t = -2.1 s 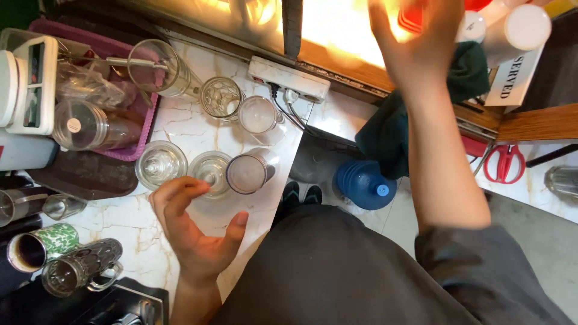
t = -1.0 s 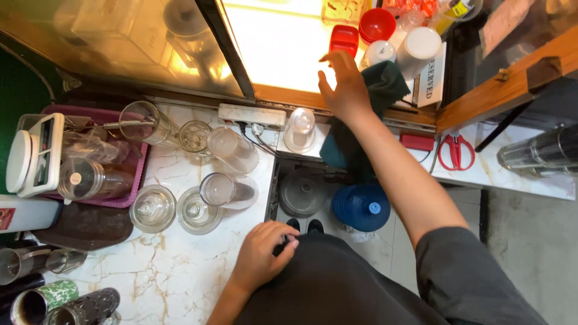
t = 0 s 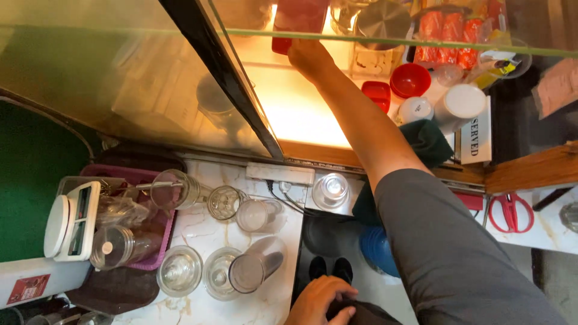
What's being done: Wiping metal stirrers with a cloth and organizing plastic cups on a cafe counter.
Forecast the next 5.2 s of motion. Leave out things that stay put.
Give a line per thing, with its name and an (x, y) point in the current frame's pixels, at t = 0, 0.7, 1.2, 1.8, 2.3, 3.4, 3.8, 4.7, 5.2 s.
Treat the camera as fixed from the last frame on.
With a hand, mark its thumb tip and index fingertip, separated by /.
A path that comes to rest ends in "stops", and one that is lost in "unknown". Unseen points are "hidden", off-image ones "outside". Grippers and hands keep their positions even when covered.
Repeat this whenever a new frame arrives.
red rectangular dish: (298, 23) (307, 116) (341, 144) stops
dark teal cloth: (423, 146) (423, 146) (394, 191) (435, 243) outside (353, 322) (381, 304) (378, 308) outside
left hand: (352, 313)/(351, 294) (344, 265)/(341, 247) (344, 281)/(342, 264) (364, 309)/(358, 289) outside (358, 320)/(363, 294) (362, 322)/(356, 298) (283, 300)/(218, 289) (259, 324)/(251, 318)
right hand: (298, 54)/(300, 55) (346, 147)/(337, 139) (394, 157)/(412, 151) (503, 261)/(481, 260) (459, 305)/(442, 311) (418, 210)/(423, 197) (403, 311)/(406, 298) (382, 287)/(359, 265) (335, 291)/(311, 295)

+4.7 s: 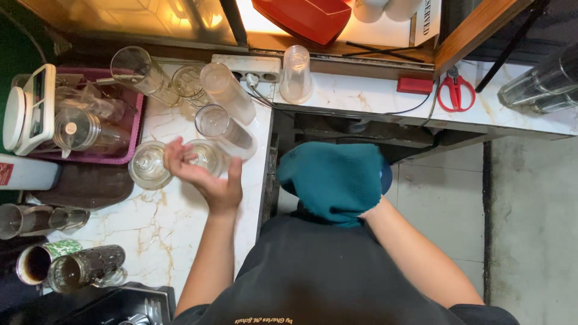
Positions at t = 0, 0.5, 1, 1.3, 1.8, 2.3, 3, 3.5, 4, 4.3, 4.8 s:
dark teal cloth: (332, 179) (254, 211) (191, 219) stops
clear purplish plastic cup: (222, 129) (222, 129) (211, 128) (231, 136) (289, 173) (362, 77) (338, 81) stops
frosted plastic cup: hidden hidden hidden hidden hidden (293, 174) (313, 170) (339, 191) (429, 117) (385, 91) (382, 82)
frosted plastic cup: hidden hidden hidden hidden hidden hidden hidden hidden (289, 193) (299, 185) (310, 170)
left hand: (246, 164)/(185, 147) (226, 197)/(219, 199) (244, 162)/(194, 135) (254, 158)/(211, 139) (289, 194)/(255, 146) (295, 209)/(275, 164) (307, 205)/(291, 161) (316, 231)/(315, 163) (285, 234)/(281, 186) (296, 227)/(289, 176) (315, 210)/(295, 162)
right hand: (337, 164)/(318, 154) (297, 175)/(276, 184) (209, 157)/(214, 103) (220, 158)/(232, 114) (274, 190)/(280, 149) (345, 93)/(375, 53) (324, 187)/(322, 151) (330, 203)/(334, 174) (410, 131)/(422, 112) (364, 104)/(399, 73) (361, 147)/(362, 126)

